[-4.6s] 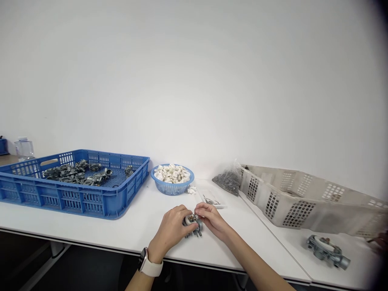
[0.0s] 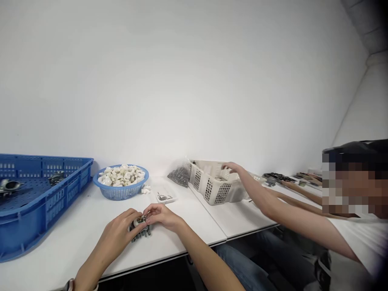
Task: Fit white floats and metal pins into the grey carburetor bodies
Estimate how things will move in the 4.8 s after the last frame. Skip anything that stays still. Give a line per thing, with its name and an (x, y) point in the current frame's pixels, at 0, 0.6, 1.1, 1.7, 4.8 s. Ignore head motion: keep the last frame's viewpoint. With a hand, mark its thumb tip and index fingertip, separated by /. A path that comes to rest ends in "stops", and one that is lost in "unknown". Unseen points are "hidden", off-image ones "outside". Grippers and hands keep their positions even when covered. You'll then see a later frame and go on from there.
grey carburetor body with white float: (140, 227) (140, 227) (140, 227) (140, 228) (227, 214)
left hand: (146, 221)/(145, 220) (144, 223)/(142, 220) (141, 227)/(141, 214) (141, 222)/(141, 218) (120, 218)/(119, 205)
right hand: (147, 223)/(145, 215) (147, 223)/(145, 215) (147, 224)/(145, 215) (147, 223)/(145, 216) (226, 198)/(223, 187)

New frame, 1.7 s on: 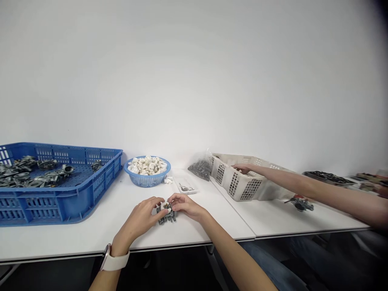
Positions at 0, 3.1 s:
grey carburetor body with white float: (166, 213) (257, 211)
left hand: (168, 208)/(166, 204) (149, 202)/(148, 191)
right hand: (172, 209)/(169, 203) (257, 194)/(252, 183)

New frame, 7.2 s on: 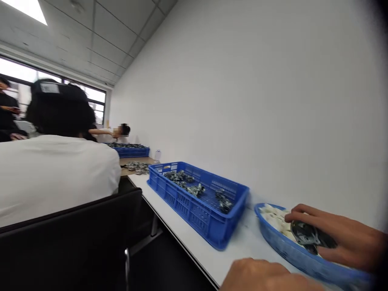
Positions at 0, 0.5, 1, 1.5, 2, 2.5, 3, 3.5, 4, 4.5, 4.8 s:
white plastic float: hidden hidden hidden hidden hidden (294, 215) outside outside outside outside outside

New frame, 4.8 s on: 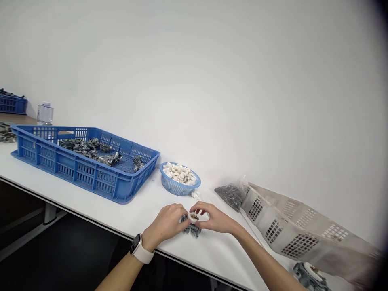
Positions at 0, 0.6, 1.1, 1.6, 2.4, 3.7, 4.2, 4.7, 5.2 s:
small metal pin: hidden hidden hidden hidden hidden (208, 196) (198, 211) stops
left hand: (188, 219)/(189, 219) (191, 221)/(189, 220) (192, 222)/(190, 221) (191, 222)/(189, 221) (191, 222)/(189, 221) (191, 222)/(190, 221) (194, 219)/(191, 215) stops
right hand: (197, 224)/(190, 214) (211, 209)/(204, 203) (218, 206)/(213, 205) (215, 212)/(212, 209) (213, 211)/(211, 205) (208, 200)/(206, 198) (199, 211)/(200, 209) stops

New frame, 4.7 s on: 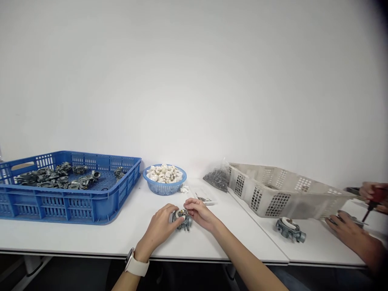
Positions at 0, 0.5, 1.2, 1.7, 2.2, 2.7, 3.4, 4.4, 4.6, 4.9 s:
right hand: (186, 208)/(186, 206) (185, 208)/(185, 206) (185, 210)/(184, 208) (186, 207)/(185, 209) (185, 207)/(186, 210) (185, 209)/(186, 211) (186, 208)/(186, 211) (187, 218)/(183, 211) stops

